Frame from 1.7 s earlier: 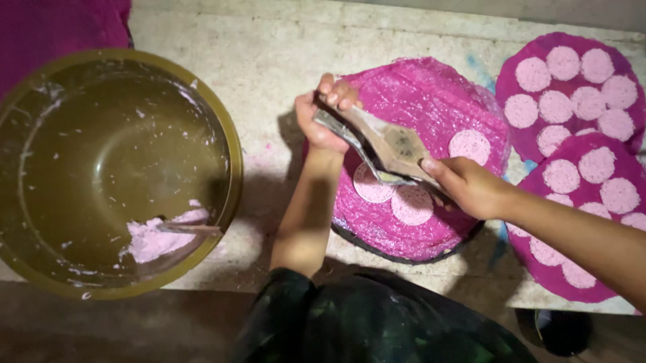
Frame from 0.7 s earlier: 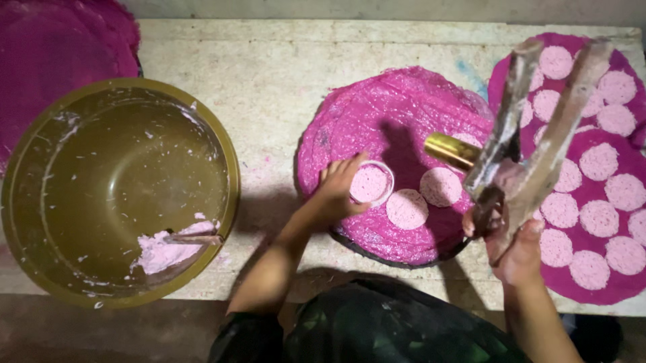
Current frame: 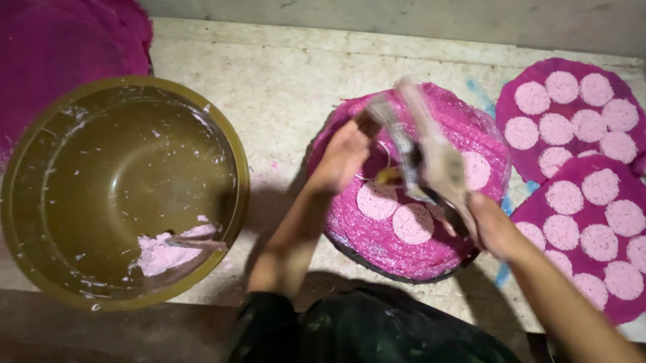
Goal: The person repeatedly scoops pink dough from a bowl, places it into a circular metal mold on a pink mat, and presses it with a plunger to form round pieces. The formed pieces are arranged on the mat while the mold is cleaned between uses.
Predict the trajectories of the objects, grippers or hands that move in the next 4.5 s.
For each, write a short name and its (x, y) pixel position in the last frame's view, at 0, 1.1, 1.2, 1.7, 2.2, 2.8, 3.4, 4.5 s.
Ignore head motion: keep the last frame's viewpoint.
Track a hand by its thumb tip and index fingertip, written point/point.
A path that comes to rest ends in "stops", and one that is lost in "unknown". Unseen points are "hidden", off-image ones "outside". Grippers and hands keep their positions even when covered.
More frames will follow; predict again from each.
metal dough press with brass barrel: (426, 169) (374, 131) (365, 132) (377, 129) (393, 127) (473, 145) (552, 202) (431, 298)
thin ring mold: (373, 161) (373, 161) (373, 161) (373, 161) (373, 161) (373, 161) (371, 159) (412, 176)
left hand: (373, 142)/(375, 112) (304, 73)/(315, 91) (298, 74)/(309, 94) (319, 70)/(324, 90) (347, 90)/(364, 97) (352, 175)/(362, 148) (366, 186)/(378, 126) (439, 316)/(445, 278)
right hand: (467, 187)/(443, 215) (399, 137)/(412, 142) (393, 142)/(401, 151) (411, 136)/(415, 149) (423, 135)/(429, 157) (496, 181)/(461, 188) (568, 244)/(523, 226) (480, 334)/(494, 304)

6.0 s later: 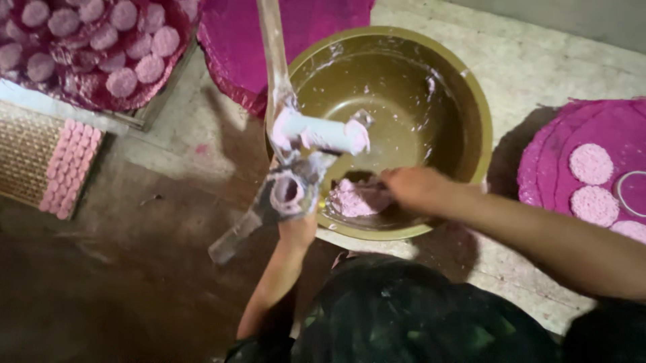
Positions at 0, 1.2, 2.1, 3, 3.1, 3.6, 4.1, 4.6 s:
metal dough press with brass barrel: (293, 166) (334, 158) (357, 135) (336, 124) (349, 120) (371, 134) (358, 144) (323, 119)
long thin dough spatula: (371, 183) (465, 183) (380, 129) (419, 135) (413, 138) (425, 150) (434, 156) (424, 140)
left hand: (319, 191)/(312, 175) (353, 162)/(337, 121) (380, 142)/(378, 126) (358, 138)/(351, 114) (363, 133)/(360, 109) (367, 129)/(360, 80) (361, 153)/(365, 119) (346, 128)/(342, 100)
right hand: (399, 195)/(387, 179) (492, 195)/(463, 183) (409, 174)/(403, 181) (453, 174)/(440, 146) (441, 165)/(428, 135) (455, 159)/(439, 156) (496, 177)/(475, 154) (469, 169)/(467, 143)

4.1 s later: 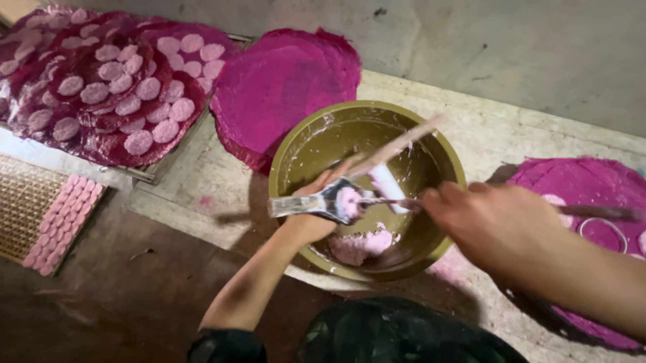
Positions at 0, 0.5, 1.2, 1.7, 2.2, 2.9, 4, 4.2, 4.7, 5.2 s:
metal dough press with brass barrel: (348, 194) (318, 173) (311, 159) (413, 223) (528, 334) outside outside outside outside outside
long thin dough spatula: (414, 204) (406, 191) (371, 205) (367, 202) stops
left hand: (351, 202)/(354, 173) (337, 181)/(333, 157) (323, 166)/(306, 135) (381, 265)/(404, 253) (517, 337)/(522, 321) (632, 286)/outside (577, 156)/(591, 157) (567, 157)/(580, 159) (592, 144)/(604, 150) (591, 158)/(603, 162)
right hand: (460, 218)/(442, 199) (441, 213)/(437, 192) (389, 223)/(377, 201) (488, 202)/(462, 143) outside/(628, 350) outside outside outside outside outside

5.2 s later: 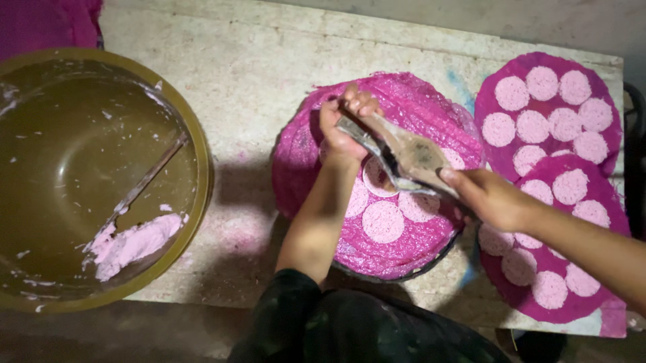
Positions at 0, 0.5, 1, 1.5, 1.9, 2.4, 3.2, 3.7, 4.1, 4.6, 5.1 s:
metal dough press with brass barrel: (412, 161) (407, 145) (538, 197) (576, 241) (580, 270) (539, 237) (519, 263) (509, 254) (377, 200) (327, 177) (340, 163)
thin ring mold: (382, 177) (382, 177) (390, 177) (421, 154) (325, 234) (325, 234) (325, 234) (330, 199) (332, 187) stops
stack of pink mats on a round tray: (378, 176) (378, 176) (378, 176) (378, 176) (374, 181) (373, 199) stops
left hand: (333, 93)/(345, 95) (335, 71)/(350, 73) (377, 203)/(388, 144) (399, 176)/(409, 106) (323, 115)/(333, 106) (294, 202)/(296, 177) (306, 218)/(268, 182) (334, 216)/(315, 165) (276, 141)/(330, 121) (224, 116)/(250, 135) (249, 104)/(269, 124)
right hand: (440, 171)/(450, 208) (438, 163)/(441, 180) (549, 260)/(507, 203) (589, 301)/(534, 249) (593, 325)/(552, 263) (549, 299)/(494, 246) (523, 325)/(495, 263) (513, 316)/(474, 261) (422, 217)/(402, 237) (356, 181)/(371, 207) (367, 171)/(383, 176)

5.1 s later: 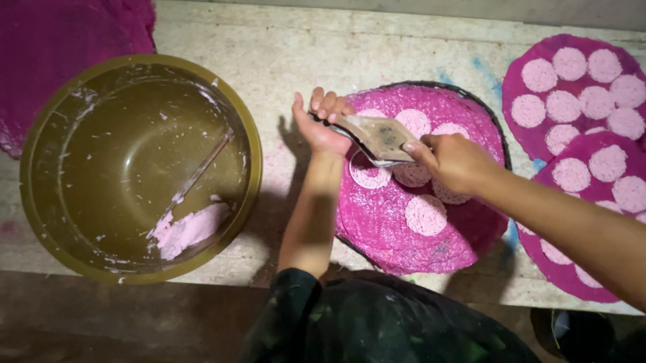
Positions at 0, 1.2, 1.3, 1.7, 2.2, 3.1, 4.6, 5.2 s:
metal dough press with brass barrel: (382, 141) (394, 141) (396, 137) (442, 125) (465, 155) (491, 163) (554, 193) (548, 206)
thin ring mold: (369, 169) (369, 169) (369, 169) (369, 169) (373, 168) (374, 168) (385, 210) (385, 210)
stack of pink mats on a round tray: (416, 178) (416, 178) (416, 178) (416, 178) (416, 178) (416, 178) (410, 181) (398, 159)
left hand: (296, 93)/(315, 110) (324, 103)/(367, 113) (338, 120)/(370, 135) (360, 189)/(379, 169) (375, 191)/(386, 179) (370, 179)/(388, 173) (353, 202)/(317, 175) (350, 204)/(364, 187)
right hand: (409, 146)/(421, 153) (426, 146)/(428, 161) (428, 142)/(435, 159) (479, 157)/(455, 168) (500, 189)/(459, 187) (522, 204)/(477, 190) (513, 234)/(515, 226) (496, 213)/(494, 215)

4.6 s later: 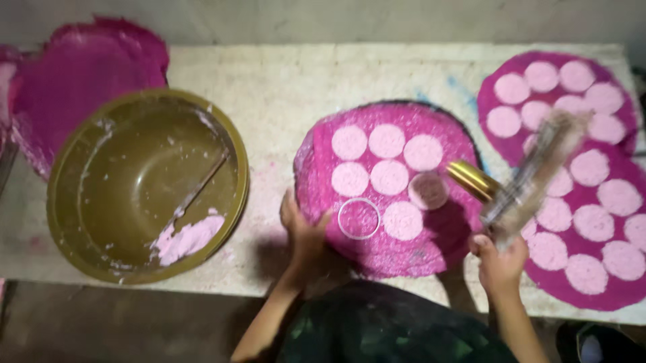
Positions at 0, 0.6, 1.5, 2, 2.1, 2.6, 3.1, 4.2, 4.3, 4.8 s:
metal dough press with brass barrel: (515, 192) (513, 205) (358, 285) outside outside (78, 239) (78, 237) (39, 223) (59, 224) (123, 213)
long thin dough spatula: (200, 188) (200, 188) (200, 188) (200, 188) (200, 188) (216, 181) (234, 174) (199, 218) (157, 213) (160, 205)
stack of pink mats on a round tray: (387, 189) (378, 170) (403, 171) stops
left hand: (330, 208)/(297, 184) (327, 210)/(342, 195) (344, 301)/(339, 259) (150, 348)/(177, 330) (115, 352)/(140, 336) (66, 273)/(99, 257) (101, 244)/(82, 232) (79, 228)/(26, 196) (85, 230)/(40, 188) (125, 224)/(129, 210)
right hand: (479, 232)/(485, 227) (465, 214)/(466, 217) (389, 315)/(387, 265) outside/(163, 343) outside/(143, 353) (100, 172)/(69, 177) (193, 201)/(195, 196) (179, 225)/(185, 219) (123, 222)/(126, 218) (99, 234)/(81, 224)

